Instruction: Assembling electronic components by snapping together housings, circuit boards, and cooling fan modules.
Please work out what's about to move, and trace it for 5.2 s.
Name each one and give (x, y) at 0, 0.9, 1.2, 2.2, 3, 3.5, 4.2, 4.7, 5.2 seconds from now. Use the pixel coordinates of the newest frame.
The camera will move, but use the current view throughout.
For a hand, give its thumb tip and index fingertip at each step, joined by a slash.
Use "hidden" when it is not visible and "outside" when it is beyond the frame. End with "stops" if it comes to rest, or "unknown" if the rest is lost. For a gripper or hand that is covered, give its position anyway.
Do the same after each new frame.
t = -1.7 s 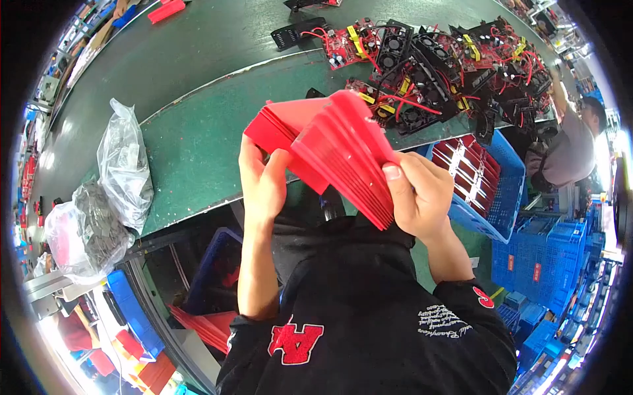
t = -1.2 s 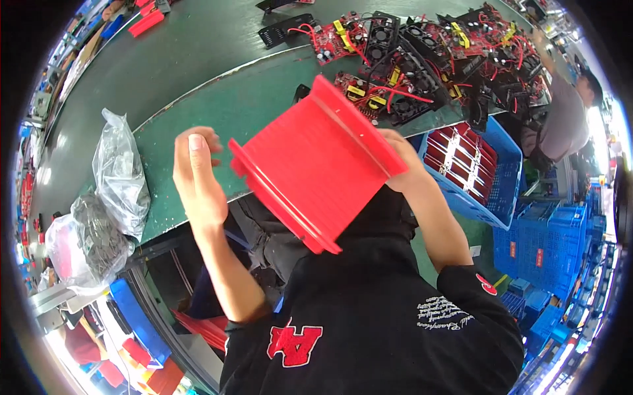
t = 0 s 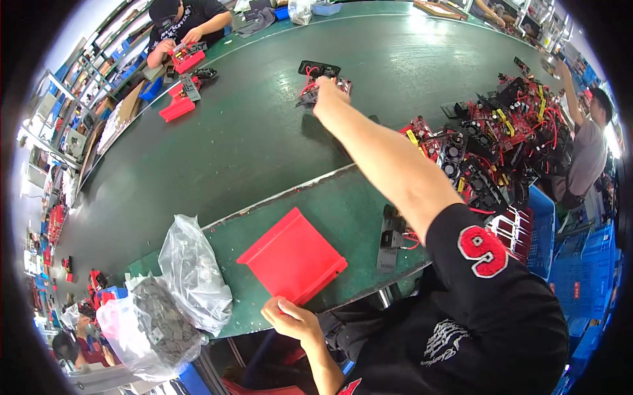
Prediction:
red ribbed housing shell: (293, 259) (304, 272) (304, 272) (304, 272) (303, 297) (308, 298) (325, 304) (340, 295) (358, 283)
red circuit board with fan and end panels: (324, 90) (398, 305) (356, 293) (374, 319) (382, 296) (370, 303) (372, 305) (387, 292) (408, 275)
left hand: (281, 301)/(285, 302) (338, 357)/(345, 331) (363, 298)/(327, 301) (399, 341)/(343, 316) (298, 304)/(291, 308) (284, 310)/(277, 287) (282, 310)/(276, 288) (288, 316)/(279, 290) (286, 317)/(274, 291)
right hand: (322, 78)/(330, 88) (438, 272)/(425, 256) (385, 274)/(374, 266) (390, 331)/(385, 287) (412, 317)/(396, 286) (379, 328)/(382, 300) (383, 327)/(383, 295) (379, 331)/(375, 300) (380, 330)/(373, 304)

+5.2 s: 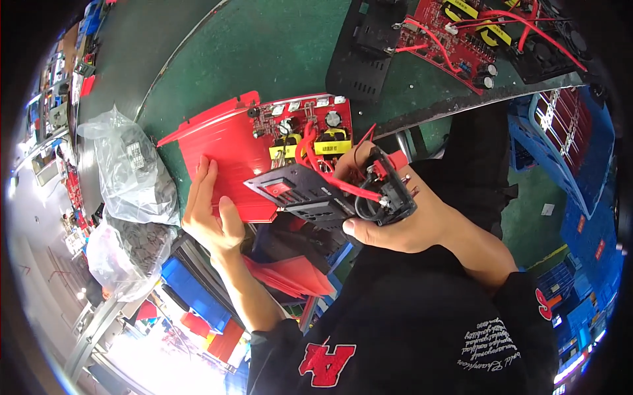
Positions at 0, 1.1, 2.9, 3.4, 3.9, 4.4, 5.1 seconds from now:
red ribbed housing shell: (226, 158) (218, 127) (97, 95) stops
red circuit board with fan and end panels: (305, 148) (302, 96) (96, 80) stops
red ribbed housing shell: hidden hidden hidden (552, 74) (514, 60) hidden (482, 208)
left hand: (227, 196)/(212, 161) (218, 159)/(187, 153) (164, 23)/(163, 21) (206, 202)/(223, 191) (261, 199)/(280, 187) (458, 212)/(464, 210) (414, 205)/(410, 145)
right hand: (354, 228)/(344, 178) (305, 165)/(315, 143) (555, 160)/(559, 159) (557, 90)/(555, 82) (524, 58)/(540, 57) unknown

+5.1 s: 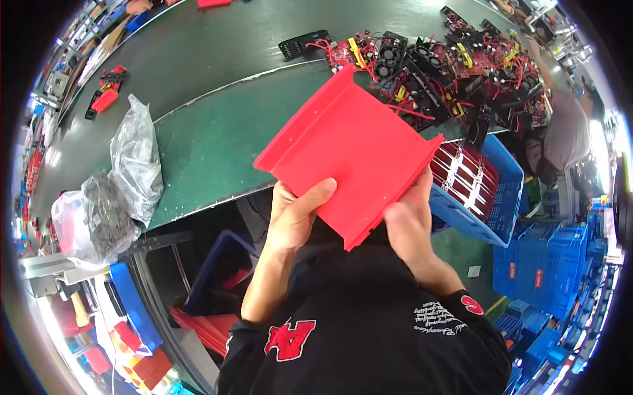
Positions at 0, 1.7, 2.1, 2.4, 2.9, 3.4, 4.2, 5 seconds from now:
red ribbed housing shell: (348, 156) (236, 175) (215, 157) (211, 163) stops
red circuit board with fan and end panels: (398, 99) (398, 99) (398, 99) (398, 99) (391, 103) (384, 115) (298, 165) (290, 163)
left hand: (328, 180)/(326, 158) (249, 222)/(251, 215) (237, 186)/(230, 180) (309, 126)/(283, 117) (324, 126)/(313, 118) (354, 133)/(330, 122) (310, 186)/(252, 171) (205, 191)/(214, 189)
right hand: (391, 199)/(414, 145) (284, 192)/(286, 189) (421, 92)/(437, 77) (408, 99)/(428, 67) (401, 138)/(408, 128) (372, 152)/(375, 133) (333, 220)/(314, 183) (291, 216)/(290, 192)

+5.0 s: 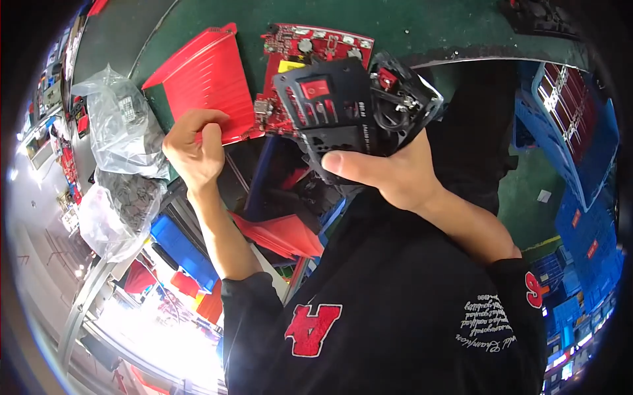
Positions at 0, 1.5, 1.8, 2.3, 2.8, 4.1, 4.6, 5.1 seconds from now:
red ribbed housing shell: (206, 87) (210, 83) (212, 82) (210, 82) (204, 66) hidden hidden hidden
red circuit board with fan and end panels: (315, 79) (309, 50) (309, 53) (305, 52) (264, 42) hidden hidden hidden
left hand: (211, 126)/(222, 116) (213, 139)/(222, 124) (216, 142)/(222, 127) (215, 142)/(223, 127) (234, 123)/(209, 108) unknown
right hand: (334, 165)/(331, 114) (315, 175)/(314, 106) (319, 181)/(317, 103) (319, 177)/(316, 97) (290, 162)/(301, 100) unknown

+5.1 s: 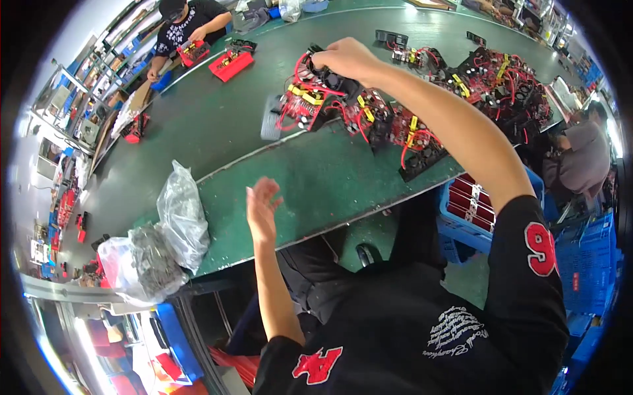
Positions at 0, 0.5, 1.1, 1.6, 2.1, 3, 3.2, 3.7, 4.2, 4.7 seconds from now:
red circuit board with fan and end panels: (305, 101) (351, 184) (366, 193) (417, 220) (482, 298) (479, 272) (480, 268) (506, 301) (448, 239) (464, 230)
red ribbed housing shell: hidden hidden hidden hidden (450, 183) (453, 188) (456, 188) (476, 236) (284, 198) (278, 189)
red circuit board with fan and end panels: (415, 56) (415, 56) (415, 56) (415, 56) (415, 56) (415, 56) (415, 56) (415, 56) (415, 56) (345, 57)
left hand: (249, 187)/(271, 180) (282, 188)/(262, 177) (357, 188)/(340, 168) (404, 228)/(397, 212) (450, 194)/(448, 194) (451, 194)/(451, 194) (454, 194)/(454, 194) (453, 253)/(459, 244) (288, 226)/(287, 216) (385, 69)/(357, 76)
right hand: (320, 63)/(330, 69) (383, 167)/(376, 162) (369, 208)/(380, 190) (423, 263)/(414, 230) (501, 311)/(493, 305) (492, 299)/(488, 277) (493, 299)/(489, 275) (534, 291)/(522, 296) (489, 256)/(477, 224) (508, 231)/(496, 213)

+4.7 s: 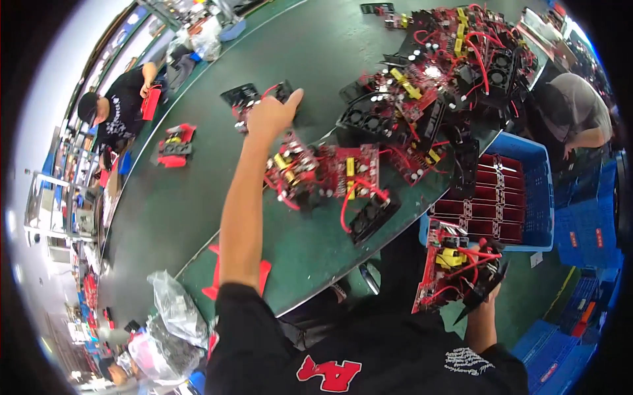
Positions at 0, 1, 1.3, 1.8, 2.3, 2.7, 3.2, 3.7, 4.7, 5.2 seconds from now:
red circuit board with fan and end panels: (447, 267) (476, 276) (434, 269) (377, 293) (363, 307) (351, 308) (352, 305) (352, 304) (336, 309) (327, 293)
red ribbed housing shell: (237, 275) (237, 275) (237, 275) (250, 260) (243, 269) (244, 271) (241, 273) (240, 274) (244, 267) (256, 274)
red circuit board with fan and end panels: (255, 109) (346, 166) (364, 187) stops
left hand: (309, 98)/(284, 116) (415, 189)/(395, 179) (233, 283)/(223, 291) (231, 283)/(230, 282) (225, 281)/(230, 285) (207, 281)/(218, 282) (216, 283)/(210, 289) (213, 277)/(210, 285) (212, 267)/(211, 277) (227, 280)/(212, 276)
right hand: (501, 265)/(485, 241) (493, 262)/(492, 243) (472, 266)/(459, 243) (427, 317)/(399, 271) (411, 334)/(391, 294) (404, 332)/(380, 305) (407, 333)/(381, 302) (401, 333)/(381, 302) (379, 344)/(364, 313) (357, 330)/(352, 284)

